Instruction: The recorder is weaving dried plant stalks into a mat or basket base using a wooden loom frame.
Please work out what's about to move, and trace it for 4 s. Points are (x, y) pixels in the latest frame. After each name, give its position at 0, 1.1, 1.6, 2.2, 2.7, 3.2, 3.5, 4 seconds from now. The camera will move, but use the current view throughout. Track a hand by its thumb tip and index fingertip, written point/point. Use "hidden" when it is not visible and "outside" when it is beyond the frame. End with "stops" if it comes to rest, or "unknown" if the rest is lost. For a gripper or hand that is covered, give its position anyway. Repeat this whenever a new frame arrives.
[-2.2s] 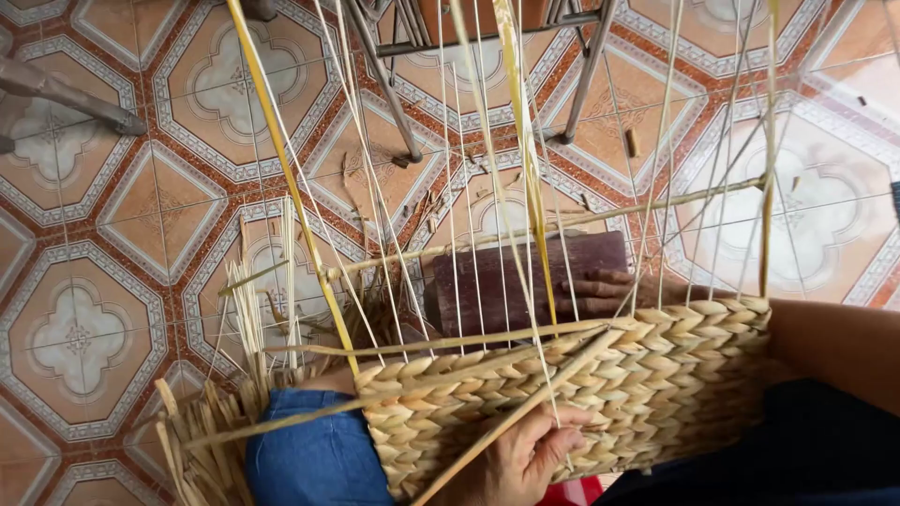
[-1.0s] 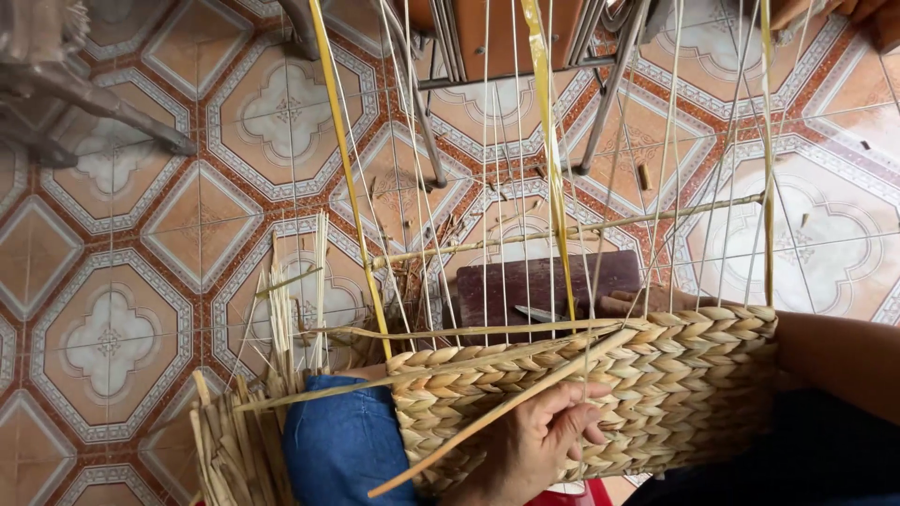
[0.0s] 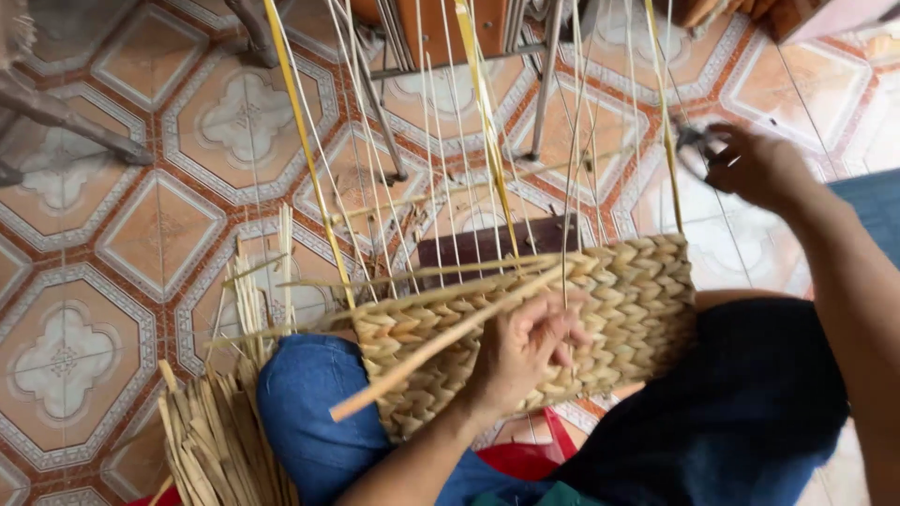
loom frame with woven mat: (517, 288) (524, 277) (532, 265) (526, 263) (526, 262) (516, 262) (534, 252) (527, 255)
black-handled scissors: (699, 143) outside outside (584, 341) (579, 329) (540, 336) (517, 343) (504, 346)
thin white strip: hidden hidden hidden hidden (512, 161) (114, 200) outside hidden
left hand: (569, 311)/(586, 300) (573, 263)/(574, 261) (560, 336)/(563, 332) (379, 391)/(385, 350) (534, 209)/(532, 220) (269, 234)/(273, 206) (114, 445)/(120, 425) outside
right hand: (703, 183)/(700, 137) outside outside (580, 339)/(559, 293) (585, 340)/(572, 298) (572, 354)/(562, 298) (558, 371)/(544, 319) (551, 370)/(541, 316)

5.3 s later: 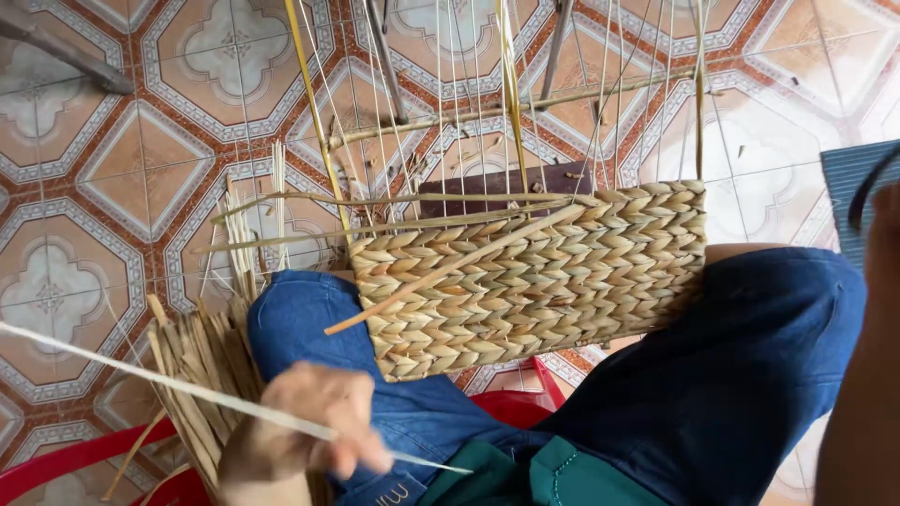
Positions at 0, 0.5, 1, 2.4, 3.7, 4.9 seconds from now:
black-handled scissors: (866, 194) (597, 192) hidden hidden hidden hidden
thin white strip: (232, 403) (414, 131) (484, 150) (645, 131) (655, 82) (655, 82)
orange-tan dried stalk: (450, 267) (450, 267) (450, 267) hidden (344, 194) (376, 250)
greenish-tan dried stalk: (380, 228) (380, 228) (380, 228) (374, 206) hidden hidden
left hand: (351, 466)/(378, 459) (511, 344)/(529, 347) (534, 324)/(552, 333) (562, 240)/(549, 233) (535, 214)/(524, 200) (518, 246)/(513, 206)
right hand: (893, 214)/(862, 187) (629, 204)/(607, 177) (600, 219)/(584, 221) (586, 110)/(574, 125) (544, 215)/(540, 204) (540, 203)/(545, 195)

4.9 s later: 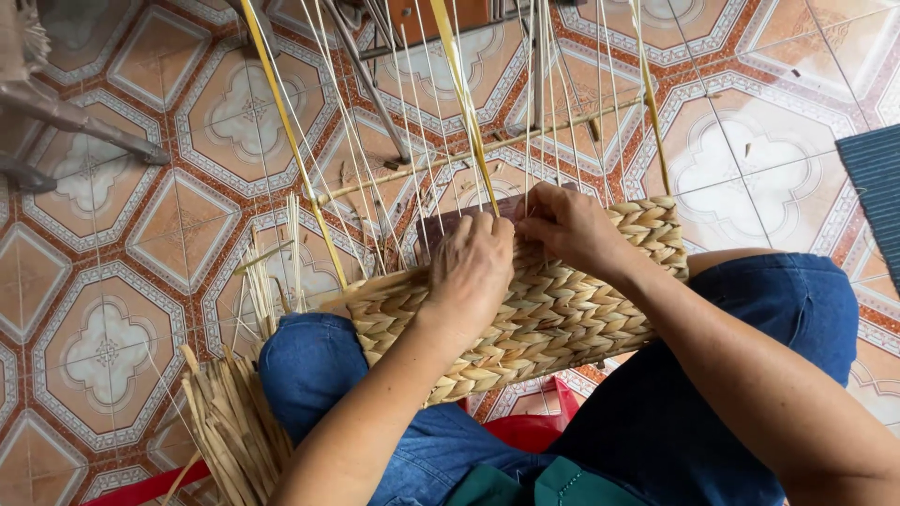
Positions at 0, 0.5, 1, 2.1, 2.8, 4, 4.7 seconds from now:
thin white strip: (529, 126) (597, 59) hidden hidden hidden hidden hidden
orange-tan dried stalk: (373, 287) (378, 291) (374, 288) hidden hidden (336, 273) (478, 123)
greenish-tan dried stalk: hidden (304, 316) hidden hidden hidden hidden (303, 296)
left hand: (506, 269)/(495, 232) (486, 245)/(496, 236) (488, 261)/(488, 246) (494, 222)/(499, 217) (485, 216)/(467, 217) (491, 266)/(480, 237) (493, 224)/(494, 224)
right hand: (521, 225)/(525, 217) (594, 24)/(590, 30) outside (517, 215)/(525, 202) (511, 219)/(506, 200) (516, 227)/(498, 207) (509, 221)/(506, 216)

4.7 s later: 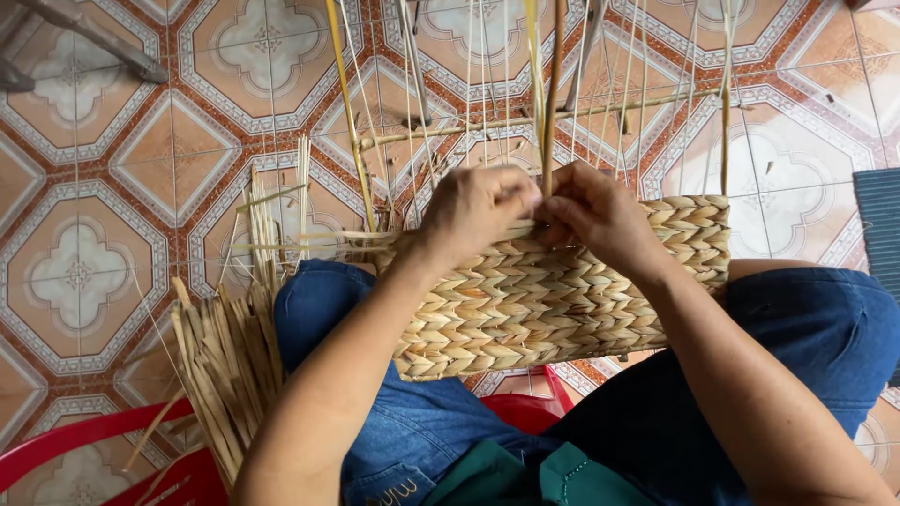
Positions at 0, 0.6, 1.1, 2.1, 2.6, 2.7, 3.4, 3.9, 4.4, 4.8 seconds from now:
long dried stalk: hidden hidden hidden (100, 394) (243, 347) (242, 338) (242, 326) (229, 326) (227, 322) (244, 403)
orange-tan dried stalk: (553, 91) (444, 243) (402, 238) (402, 238) (402, 238) (402, 238) (402, 238) (402, 238) (402, 238) hidden
greenish-tan dried stalk: (330, 247) (454, 276) (381, 296) (381, 296) (381, 296) (381, 296) hidden hidden (463, 144) (409, 192)
left hand: (530, 205)/(529, 205) (396, 247)/(406, 255) (222, 314)/(222, 313) (96, 182)/(116, 147) (523, 221)/(522, 213) (526, 229)/(527, 218) (531, 236)/(528, 234) (477, 227)/(477, 215) (500, 212)/(499, 224) (517, 236)/(522, 227)
right hand: (547, 204)/(544, 198) (528, 209)/(531, 195) (580, 179)/(569, 177) (564, 185)/(552, 169) (563, 237)/(565, 229) (564, 245)/(564, 234) (544, 231)/(546, 227) (548, 197)/(547, 197) (517, 213)/(521, 205) (522, 212)/(513, 211)

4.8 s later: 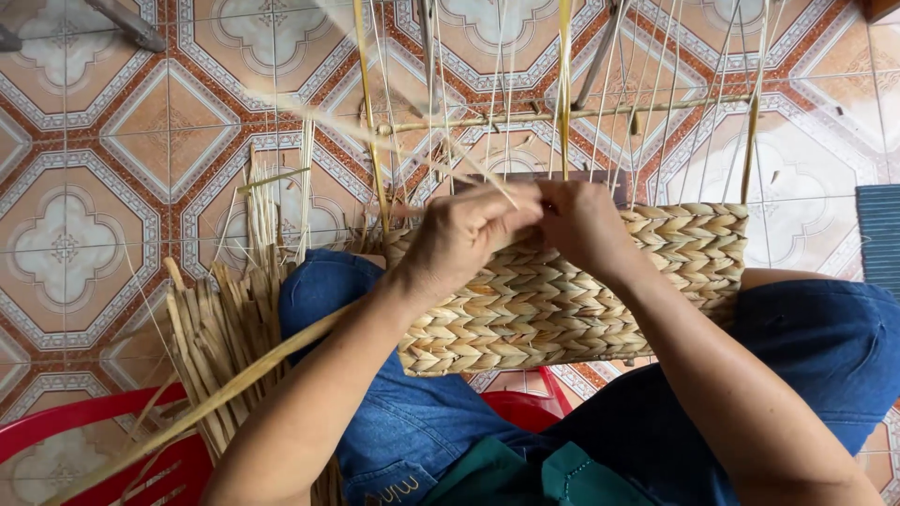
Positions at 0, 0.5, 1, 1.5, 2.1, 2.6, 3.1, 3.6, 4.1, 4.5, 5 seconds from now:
long dried stalk: (239, 384) (259, 388) (179, 199) (524, 75) (245, 278) (257, 273) (248, 286) (249, 282) (246, 281) (250, 251) (371, 72)
orange-tan dried stalk: hidden hidden hidden (475, 250) (448, 273) hidden hidden hidden hidden hidden hidden
greenish-tan dried stalk: (432, 172) (354, 233) (322, 256) (322, 256) (323, 235) (323, 223) (438, 101) (380, 166) (322, 228) hidden hidden
left hand: (534, 227)/(539, 218) (491, 277)/(501, 199) (488, 230)/(470, 209) (507, 183)/(495, 196) (451, 225)/(424, 217) (465, 233)/(454, 228) (473, 197)/(465, 203) (474, 226)/(476, 206) (465, 257)/(462, 218) (429, 235)/(425, 233) (446, 195)/(459, 197)
right hand: (534, 204)/(524, 203) (523, 202)/(529, 194) (501, 226)/(499, 207) (524, 200)/(521, 200) (503, 201)/(512, 194) (516, 196)/(509, 189) (494, 203)/(498, 193) (487, 212)/(484, 202) (488, 201)/(491, 190) (466, 225)/(457, 198) (475, 202)/(477, 199)

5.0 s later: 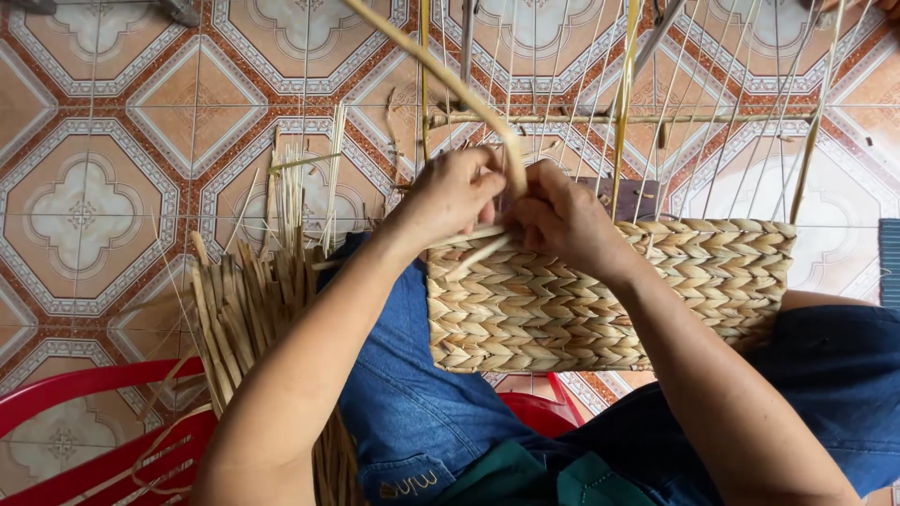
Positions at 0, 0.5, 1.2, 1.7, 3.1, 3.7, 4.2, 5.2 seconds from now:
long dried stalk: (429, 63) (206, 130) (283, 261) (251, 287) (248, 285) (180, 215) (412, 70) (226, 286)
left hand: (488, 194)/(500, 197) (486, 170)/(487, 131) (504, 270)/(482, 214) (454, 229)/(452, 207) (467, 254)/(451, 228) (438, 217)/(441, 198) (450, 190)/(454, 193) (422, 229)/(416, 203)
right hand: (517, 204)/(519, 201) (500, 208)/(499, 205) (503, 201)/(514, 194) (470, 231)/(470, 205) (474, 201)/(481, 201) (453, 231)/(455, 219) (479, 200)/(477, 195) (467, 188)/(462, 183)

